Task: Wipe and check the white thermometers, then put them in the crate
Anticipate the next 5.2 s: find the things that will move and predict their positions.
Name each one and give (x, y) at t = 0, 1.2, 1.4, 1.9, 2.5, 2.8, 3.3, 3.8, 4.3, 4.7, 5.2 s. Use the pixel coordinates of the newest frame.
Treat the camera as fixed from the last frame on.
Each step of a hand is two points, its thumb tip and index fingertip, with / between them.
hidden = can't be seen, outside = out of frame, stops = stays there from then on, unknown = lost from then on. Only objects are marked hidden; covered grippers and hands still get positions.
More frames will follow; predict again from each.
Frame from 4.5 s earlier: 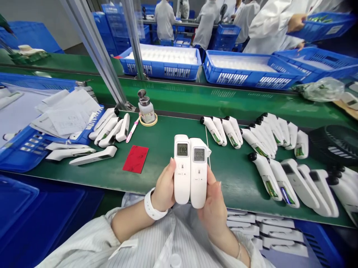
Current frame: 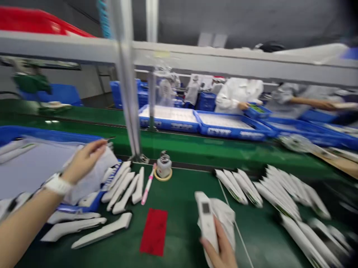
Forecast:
white infrared thermometer: (104, 151) (239, 249) (243, 253) (242, 256) (247, 252) (253, 261) (239, 251) (235, 249) (225, 245) stops
white infrared thermometer: (207, 227) (265, 257) (266, 259) (272, 264) (278, 264) (272, 264) (269, 267) (262, 266) (252, 254) (251, 251) (254, 253)
left hand: (109, 155)/(111, 149) (223, 228)/(227, 216) (227, 232)/(233, 225) (227, 238)/(240, 236) (250, 258)/(230, 221) (259, 266)/(238, 227) (244, 252)/(221, 215) (235, 242)/(226, 222) (217, 231)/(214, 214) stops
right hand: (203, 234)/(210, 212) (269, 249)/(243, 227) (269, 249)/(247, 227) (270, 257)/(250, 232) outside/(261, 239) outside/(254, 238) outside/(247, 236) (249, 260)/(236, 235) (253, 239)/(235, 225) (248, 240)/(234, 225) (250, 243)/(236, 223)

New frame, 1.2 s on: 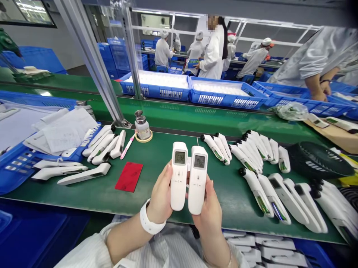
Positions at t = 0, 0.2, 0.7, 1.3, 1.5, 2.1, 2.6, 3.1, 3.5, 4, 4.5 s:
white infrared thermometer: (178, 176) (180, 178) (179, 179) (182, 176) (182, 180) (180, 178) (177, 177) (176, 178) (176, 177) (177, 177) (172, 182)
left hand: (171, 164)/(182, 159) (174, 167)/(184, 164) (173, 170)/(184, 169) (183, 179)/(179, 159) (189, 184)/(186, 164) (181, 177)/(178, 158) (179, 173)/(180, 163) (172, 169)/(175, 159) (173, 169)/(176, 159) (174, 170)/(176, 159) (175, 172)/(177, 164)
right hand: (209, 178)/(196, 167) (208, 178)/(199, 166) (207, 182)/(198, 168) (197, 192)/(205, 172) (185, 196)/(200, 172) (192, 195)/(196, 172) (190, 185)/(189, 173) (202, 175)/(191, 167) (198, 176)/(191, 167) (197, 177)/(192, 166) (200, 176)/(200, 165)

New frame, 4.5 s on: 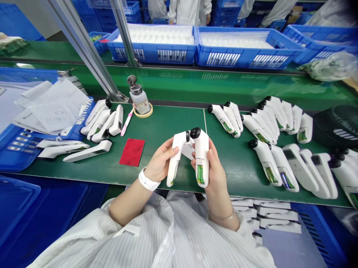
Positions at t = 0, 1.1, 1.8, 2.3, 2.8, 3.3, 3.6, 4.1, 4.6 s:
white infrared thermometer: (176, 156) (181, 153) outside (304, 239) (265, 241) (265, 241) (265, 241) hidden hidden
white infrared thermometer: (201, 156) (202, 158) outside (314, 242) (298, 241) (298, 241) hidden hidden hidden
white infrared thermometer: (267, 162) (267, 162) (267, 162) (267, 162) (267, 162) (267, 162) (267, 162) (223, 160) (190, 158)
white thermometer with blue battery: (285, 168) (285, 168) (285, 168) (285, 168) (285, 168) (285, 168) (285, 168) (231, 167) (205, 156)
left hand: (179, 146)/(181, 139) (183, 160)/(183, 144) (210, 200)/(238, 191) (216, 196)/(240, 184) (209, 193)/(227, 181) (199, 191)/(213, 180) (199, 190)/(211, 180) (217, 173)/(208, 153) (209, 163)/(205, 151)
right hand: (207, 149)/(206, 138) (202, 152)/(198, 146) (339, 234)/(327, 229) (304, 236)/(307, 239) (276, 242)/(280, 245) unknown

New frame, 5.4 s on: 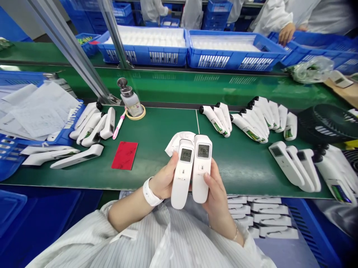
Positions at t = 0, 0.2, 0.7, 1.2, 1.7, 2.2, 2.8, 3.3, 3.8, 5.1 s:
white infrared thermometer: (182, 174) (182, 175) (183, 163) (185, 169) (180, 159) (177, 159) (176, 161) (177, 162) (174, 163) (178, 164)
white thermometer with blue battery: (201, 168) (202, 169) (193, 165) (195, 172) (196, 164) (192, 161) (191, 163) (193, 163) (189, 161) (199, 160)
left hand: (176, 151)/(203, 162) (176, 150)/(203, 163) (188, 160)/(190, 148) (191, 166)/(194, 157) (181, 155)/(181, 149) (177, 153)/(182, 146) (177, 152)/(181, 147) (181, 158)/(177, 145) (168, 146)/(176, 143) (185, 175)/(184, 152)
right hand: (204, 171)/(202, 156) (214, 166)/(201, 156) (195, 168)/(197, 153) (198, 162)/(192, 154) (197, 154)/(201, 144) (196, 153)/(196, 142) (189, 156)/(187, 148) (192, 157)/(194, 146) (191, 157)/(195, 142) (199, 155)/(196, 148)

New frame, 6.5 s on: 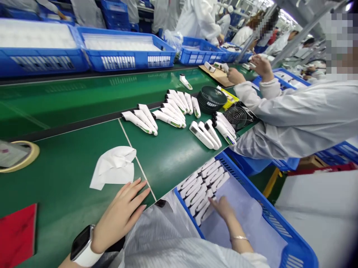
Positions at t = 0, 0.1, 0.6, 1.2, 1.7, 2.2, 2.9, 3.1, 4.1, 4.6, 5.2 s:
white infrared thermometer: (137, 122) (137, 122) (132, 120) (97, 190) (101, 193) (106, 192) (110, 189) (113, 188) (118, 179) (118, 179) (124, 177)
white infrared thermometer: (145, 121) (145, 121) (143, 116) (106, 177) (113, 181) (112, 183) (110, 184) (116, 181) (116, 177) (122, 177) (124, 175)
left hand: (143, 206)/(152, 190) (142, 206)/(151, 190) (139, 206)/(147, 192) (75, 181)/(89, 170) (37, 192)/(99, 169) (46, 186)/(100, 169) (50, 185)/(101, 169) (48, 189)/(102, 170) (89, 187)/(83, 168) (89, 185)/(77, 167) (87, 182)/(90, 168)
right hand: (210, 192)/(215, 194) (216, 170)/(219, 166) (132, 126)/(134, 115) (103, 198)/(105, 171) (102, 204)/(103, 184) (103, 207)/(106, 176) (100, 208)/(108, 173) (111, 191)/(109, 174) (103, 209)/(111, 174) (116, 186)/(119, 170) (123, 177)/(121, 164)

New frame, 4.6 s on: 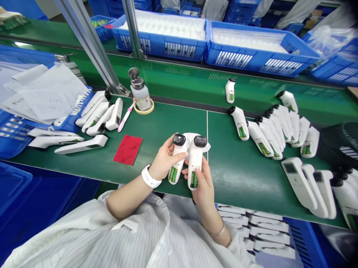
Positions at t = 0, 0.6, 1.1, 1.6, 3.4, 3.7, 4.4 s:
white infrared thermometer: (178, 158) (180, 159) (181, 160) (177, 160) outside hidden hidden
white infrared thermometer: (196, 161) (196, 160) (199, 162) (197, 164) outside hidden hidden
white infrared thermometer: (230, 91) (230, 91) (230, 91) (230, 91) hidden hidden (169, 119)
white infrared thermometer: (289, 101) (289, 101) (289, 101) (289, 101) (289, 101) (289, 101) (211, 92)
left hand: (187, 152)/(180, 134) (185, 149)/(185, 140) (186, 152)/(186, 140) (184, 148)/(185, 143) unknown
right hand: (196, 166)/(199, 154) (203, 163)/(200, 151) (203, 166)/(203, 153) (192, 171)/(194, 158) outside (303, 152)/(301, 144) (212, 105)/(207, 111)

